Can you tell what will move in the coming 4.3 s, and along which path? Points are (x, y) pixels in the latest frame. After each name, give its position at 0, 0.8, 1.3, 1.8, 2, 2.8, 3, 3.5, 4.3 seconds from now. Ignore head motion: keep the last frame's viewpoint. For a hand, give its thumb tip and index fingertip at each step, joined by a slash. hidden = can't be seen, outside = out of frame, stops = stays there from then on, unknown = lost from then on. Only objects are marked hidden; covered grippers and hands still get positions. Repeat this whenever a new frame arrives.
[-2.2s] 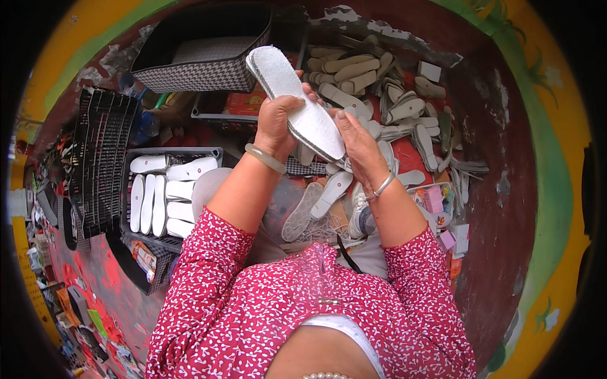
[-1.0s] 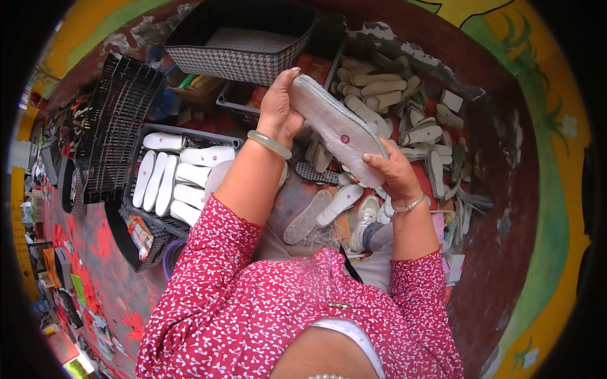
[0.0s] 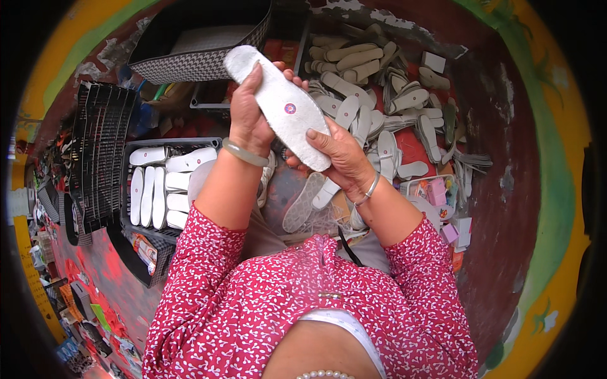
stack of white insoles with red sticker: (282, 107) (308, 97) (176, 85) (226, 82) (251, 84) (314, 139) (327, 148) (257, 82) (335, 153)
gray cloth: hidden (264, 113) (277, 105) (321, 80) (331, 68) (314, 94) (344, 76) (278, 122) (360, 93)
left hand: (257, 64)/(281, 63) (316, 87)/(321, 75) (172, 67)/(173, 62) (198, 57)/(214, 52) (218, 55)/(247, 54) (316, 79)/(335, 78) (341, 102)/(354, 103) (231, 59)/(260, 60) (352, 117)/(361, 117)
right hand: (310, 131)/(297, 117) (336, 127)/(324, 125) (287, 104)/(294, 89) (338, 68)/(329, 63) (371, 67)/(348, 50) (339, 87)/(324, 81) (371, 56)/(354, 50) (295, 152)/(284, 146) (387, 75)/(373, 70)

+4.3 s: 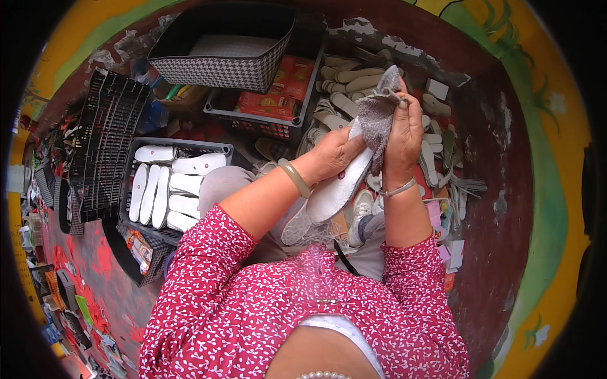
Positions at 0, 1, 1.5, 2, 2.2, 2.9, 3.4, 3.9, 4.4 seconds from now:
stack of white insoles with red sticker: (345, 169) (346, 147) (338, 88) (285, 83) (322, 100) (372, 134) (358, 124) (346, 137) (304, 104)
gray cloth: (377, 116) (366, 154) (363, 141) (375, 123) (338, 126) (428, 117) (377, 116) (391, 87) (323, 120)
left hand: (364, 136)/(371, 137) (349, 162)/(336, 146) (324, 88)/(327, 87) (272, 68)/(287, 63) (311, 81)/(322, 77) (355, 144)/(359, 130) (343, 134)/(347, 124) (356, 127)/(357, 122) (297, 85)/(304, 82)
right hand: (400, 101)/(388, 96) (363, 157)/(359, 137) (378, 118)/(371, 114) (397, 117)/(386, 103) (352, 133)/(353, 106) (448, 101)/(436, 89) (389, 105)/(388, 100) (396, 96)/(391, 81) (328, 135)/(324, 111)

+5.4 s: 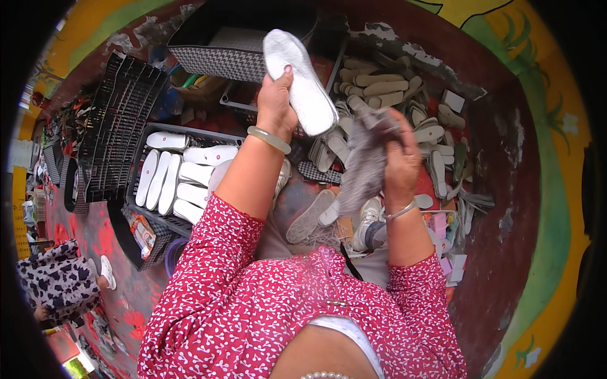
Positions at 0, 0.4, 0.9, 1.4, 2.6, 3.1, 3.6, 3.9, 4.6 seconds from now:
stack of white insoles with red sticker: (301, 83) (365, 146) (354, 118) (375, 136) (350, 164) (122, 221) (164, 239) (173, 236) (165, 243)
gray cloth: (366, 156) (386, 115) (419, 145) (403, 165) (335, 248) (352, 225) (369, 226) (371, 222) (375, 218)
left hand: (288, 67)/(289, 61) (376, 129)/(378, 106) (352, 103)/(356, 79) (370, 128)/(373, 94) (283, 210)/(289, 189) (154, 185)/(159, 171) (193, 207)/(197, 203) (201, 214)/(205, 206) (200, 219)/(182, 204)
right hand: (382, 139)/(384, 113) (398, 129)/(392, 106) (434, 123)/(424, 106) (419, 113)/(407, 107) (324, 196)/(321, 172) (336, 166)/(331, 152) (364, 166)/(359, 162) (367, 169)/(360, 169) (370, 173)/(366, 171)

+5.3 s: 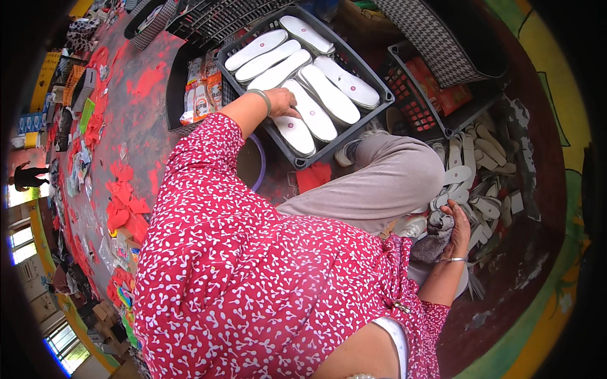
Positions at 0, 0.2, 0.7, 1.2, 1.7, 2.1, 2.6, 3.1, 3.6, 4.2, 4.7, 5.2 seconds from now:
stack of white insoles with red sticker: (289, 126) (287, 127) (287, 126) (292, 126) (302, 131) (295, 127) (299, 116) stops
gray cloth: (432, 239) (430, 241) (429, 241) (424, 241) (436, 246) (442, 257) (468, 251) (408, 213) (430, 209) (440, 223) (434, 225) (456, 219)
stack of white and tan insoles: hidden hidden hidden hidden (455, 196) (455, 196) (455, 196) (455, 196) (459, 196) (481, 157) (469, 119) (475, 188)
left hand: (297, 118)/(292, 107) (290, 118)/(285, 112) (289, 140)/(289, 106) (290, 146)/(276, 103) (288, 147)/(272, 102) (281, 138)/(270, 103) (284, 114)/(272, 92) (456, 181)/(451, 181) (455, 185)/(447, 179) (484, 149)/(486, 149) (468, 107)/(471, 102) (471, 185)/(474, 178)
right hand: (455, 205)/(449, 201) (454, 205)/(448, 201) (452, 204)/(445, 201) (450, 206)/(443, 201) (468, 220)/(461, 214) (480, 239)/(478, 233) (498, 230)/(497, 220) (427, 199)/(421, 199) (452, 200)/(447, 197) (458, 189)/(461, 179) (437, 205)/(436, 201) (487, 199)/(488, 190)

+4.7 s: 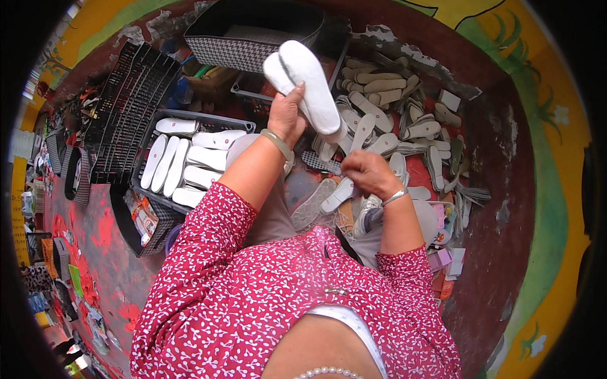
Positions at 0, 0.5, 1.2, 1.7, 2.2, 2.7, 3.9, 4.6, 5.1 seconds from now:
gray cloth: (360, 189) (374, 169) (373, 173) (367, 180) (388, 172) (383, 174) (375, 185) (376, 177) (388, 174)
stack of white and tan insoles: (307, 91) (357, 133) (354, 144) (353, 146) (358, 152) (351, 154) (337, 120) (354, 120) (362, 118)
left hand: (302, 82)/(305, 75) (355, 133)/(358, 125) (361, 134)/(365, 131) (357, 142)/(351, 110) (355, 156)/(362, 126) (358, 148)/(362, 125) (269, 72)/(300, 85) (319, 84)/(325, 78) (319, 92)/(319, 83)
right hand: (349, 173)/(345, 171) (384, 129)/(381, 122) (375, 133)/(374, 131) (372, 132)/(366, 131) (386, 138)/(389, 120) (387, 130)/(387, 118) (386, 136)/(372, 137) (404, 133)/(394, 136) (411, 131)/(403, 125)

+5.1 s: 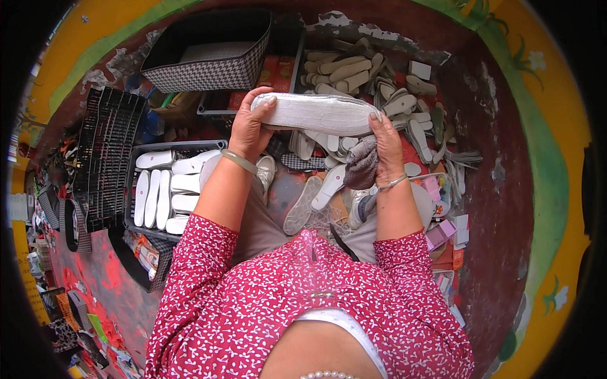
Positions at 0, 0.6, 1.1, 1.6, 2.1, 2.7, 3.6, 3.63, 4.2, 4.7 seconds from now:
gray cloth: (361, 163) (345, 175) (330, 186) (328, 184) (332, 186) (357, 172) (379, 164) (383, 164) (330, 218) (366, 179)
stack of white and tan insoles: (318, 114) (282, 115) (285, 118) (301, 126) (303, 130) (287, 124) (287, 119) (285, 119) (296, 115) (285, 121)
tan woven insole: hidden hidden hidden hidden (310, 131) (346, 113) (373, 105) (376, 105) (307, 110) hidden
left hand: (271, 98)/(270, 89) (239, 95)/(286, 84) (256, 90)/(291, 93) (282, 97)/(306, 101) (289, 97)/(311, 102) (270, 95)/(296, 98) (266, 91)/(291, 90) (264, 91)/(289, 90) (305, 109)/(310, 98) (275, 91)/(290, 88)
right hand: (375, 113)/(366, 108) (311, 159)/(307, 149) (313, 152)/(318, 131) (312, 154)/(320, 143) (320, 146)/(316, 140) (356, 128)/(351, 124) (387, 116)/(383, 112) (389, 115)/(385, 112) (309, 151)/(313, 139) (355, 128)/(348, 122)

